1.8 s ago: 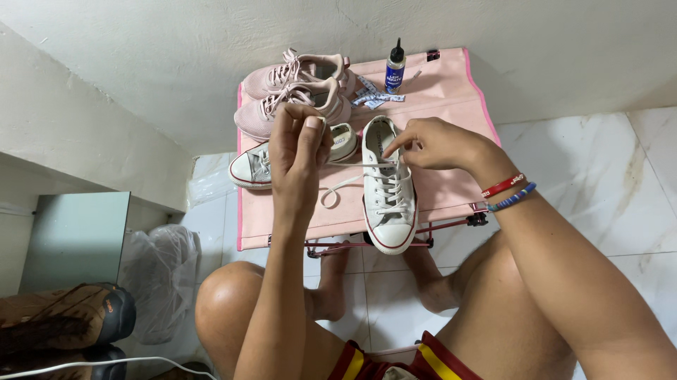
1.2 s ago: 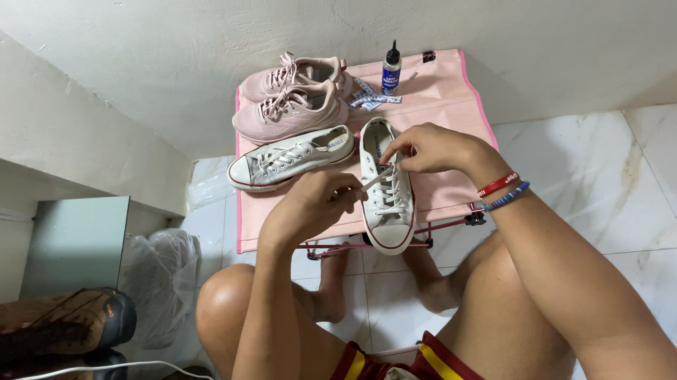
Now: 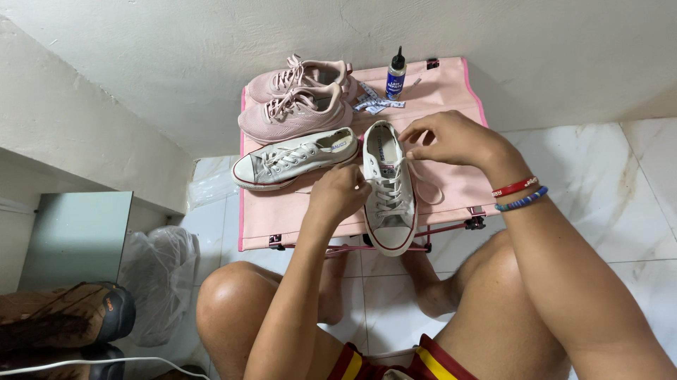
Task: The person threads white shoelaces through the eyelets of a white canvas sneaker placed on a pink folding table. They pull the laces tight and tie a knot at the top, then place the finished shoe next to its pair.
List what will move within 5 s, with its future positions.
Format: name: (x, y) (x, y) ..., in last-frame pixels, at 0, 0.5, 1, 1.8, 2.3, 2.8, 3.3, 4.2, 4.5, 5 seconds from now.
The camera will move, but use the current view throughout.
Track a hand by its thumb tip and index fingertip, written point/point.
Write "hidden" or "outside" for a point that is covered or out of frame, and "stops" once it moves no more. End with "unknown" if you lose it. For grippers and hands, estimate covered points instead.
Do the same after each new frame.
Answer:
white shoelace: (389, 186) (385, 182) (384, 181) (391, 175) (391, 159) (384, 149) (384, 177) (386, 183) stops
left hand: (366, 188)/(362, 189) (362, 169)/(364, 185) (350, 178)/(352, 188) (374, 158)/(378, 161) (387, 153)/(394, 150) (360, 153)/(347, 173) (363, 165)/(354, 136) (360, 173)/(356, 183) (361, 176)/(360, 185) (364, 175)/(364, 185)
right hand: (411, 158)/(401, 141) (398, 172)/(398, 168) (389, 167)/(385, 160) (375, 127)/(370, 139) (411, 90)/(396, 100) (439, 70)/(426, 81) (377, 117)/(375, 132) (393, 164)/(387, 164) (388, 169)/(383, 169) (390, 174)/(381, 175)

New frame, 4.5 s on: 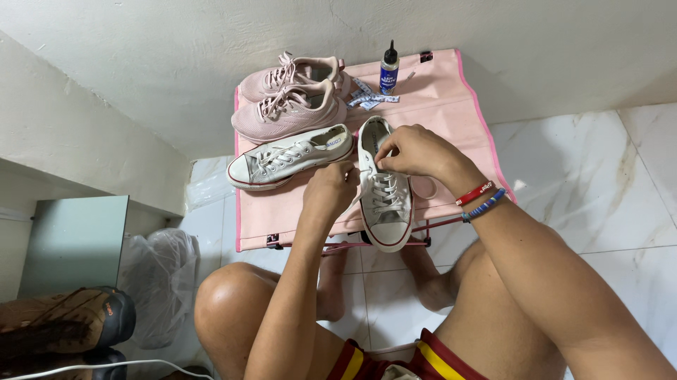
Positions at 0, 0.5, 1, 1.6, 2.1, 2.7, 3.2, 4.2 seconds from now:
white shoelace: (381, 182) (381, 183) (385, 176) (388, 155) (392, 163) (385, 180) stops
left hand: (355, 173)/(355, 182) (358, 171)/(359, 182) (353, 174)/(355, 174) (352, 169)/(354, 167) (369, 182)/(373, 167) (369, 165)/(364, 169) (368, 163)/(367, 159) (377, 169)/(385, 158)
right hand: (382, 164)/(377, 165) (384, 170)/(375, 171) (397, 155)/(405, 164) (490, 51)/(483, 55) (443, 91)/(438, 96) (387, 159)/(381, 157) (388, 169)/(394, 171) (391, 165)/(405, 174)

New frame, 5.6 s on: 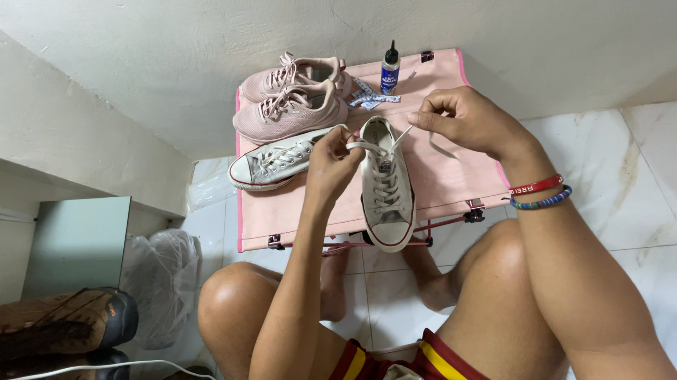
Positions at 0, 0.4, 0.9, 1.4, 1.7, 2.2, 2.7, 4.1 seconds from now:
white shoelace: (385, 164) (384, 162) (392, 183) (381, 166) (381, 165) (389, 174) (391, 175) (398, 160)
left hand: (358, 153)/(356, 151) (324, 133)/(316, 144) (407, 157)/(400, 114) (353, 142)/(356, 147) (360, 147)/(351, 135) (384, 146)/(389, 151) (377, 153)/(380, 146) (386, 163)/(384, 152)
right hand: (418, 120)/(427, 132) (429, 77)/(432, 105) (392, 128)/(397, 150) (405, 120)/(397, 116) (401, 121)/(394, 116) (382, 142)/(379, 144) (404, 156)/(404, 158) (422, 100)/(422, 103)

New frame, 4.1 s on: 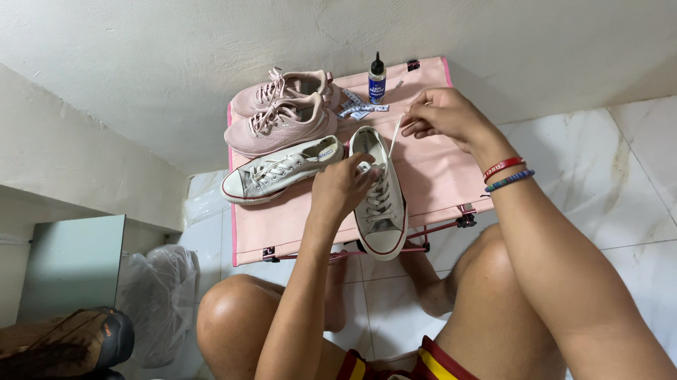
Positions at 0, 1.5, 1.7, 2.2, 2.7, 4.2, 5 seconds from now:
white shoelace: (386, 169) (377, 181) (378, 182) (378, 184) (377, 184) (374, 184) (374, 175)
left hand: (375, 172)/(373, 162) (363, 169)/(365, 164) (365, 174)/(367, 168) (368, 174)/(366, 169) (367, 174)/(364, 169) (353, 176)/(355, 144) (342, 153)/(350, 138)
right hand: (407, 110)/(407, 113) (396, 169)/(396, 166) (403, 167)/(399, 163) (394, 166)/(394, 164) (392, 166)/(391, 168) (371, 175)/(364, 168) (367, 131)/(354, 107)

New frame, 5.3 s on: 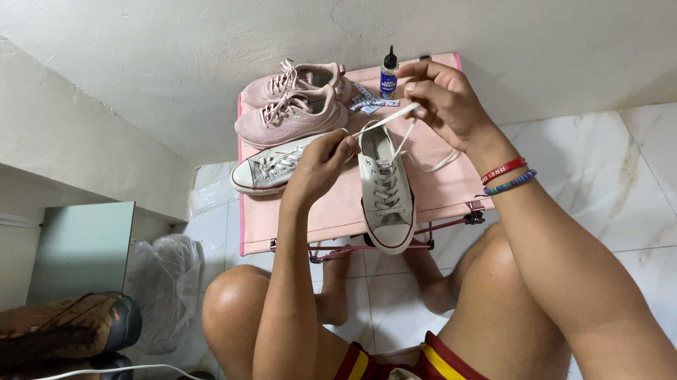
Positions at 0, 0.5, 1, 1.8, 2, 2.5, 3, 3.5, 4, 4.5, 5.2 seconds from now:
white shoelace: (389, 158) (383, 176) (384, 171) (386, 172) (388, 171) (387, 184) (386, 187) (384, 178) stops
left hand: (354, 138)/(355, 156) (365, 146)/(369, 140) (365, 142)/(370, 135) (374, 157)/(367, 152) (371, 165)/(353, 167) (368, 175)/(363, 169) (369, 174)/(365, 166) (351, 156)/(351, 154) (350, 170)/(337, 169) (352, 198)/(356, 203) (366, 171)/(365, 173)
right hand: (407, 89)/(398, 77) (371, 148)/(360, 138) (378, 158)/(377, 144) (370, 123)/(368, 127) (385, 113)/(382, 111) (381, 161)/(374, 164) (376, 163)/(376, 172) (372, 150)/(373, 156) (410, 152)/(397, 146) (400, 165)/(404, 165) (393, 166)/(407, 173)

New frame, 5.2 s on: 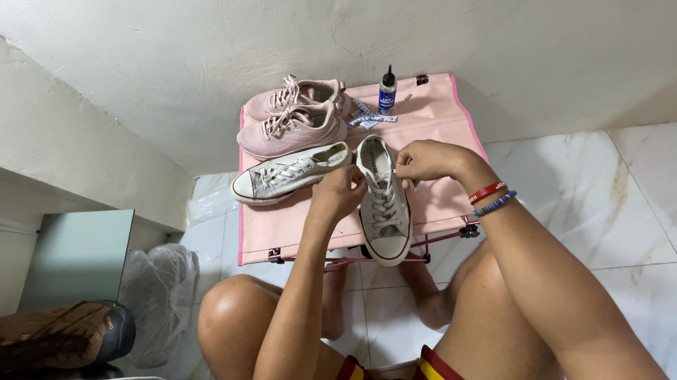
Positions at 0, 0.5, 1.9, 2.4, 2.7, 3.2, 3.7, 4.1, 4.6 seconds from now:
white shoelace: (383, 192) (385, 195) (372, 179) (367, 192) (365, 187) (385, 182) (383, 186) stops
left hand: (366, 182)/(364, 184) (372, 178)/(377, 175) (362, 179)/(367, 173) (370, 189)/(367, 187) (360, 182)/(364, 180) (372, 190)/(378, 180) (382, 174)/(380, 174) (363, 160)/(365, 167) (366, 157)/(366, 171)
right hand: (392, 178)/(406, 185) (395, 168)/(380, 166) (379, 210)/(388, 209) (379, 189)/(383, 202) (381, 203)/(384, 206) (409, 165)/(408, 167) (381, 158)/(379, 153) (381, 175)/(374, 175) (376, 177)/(375, 177)

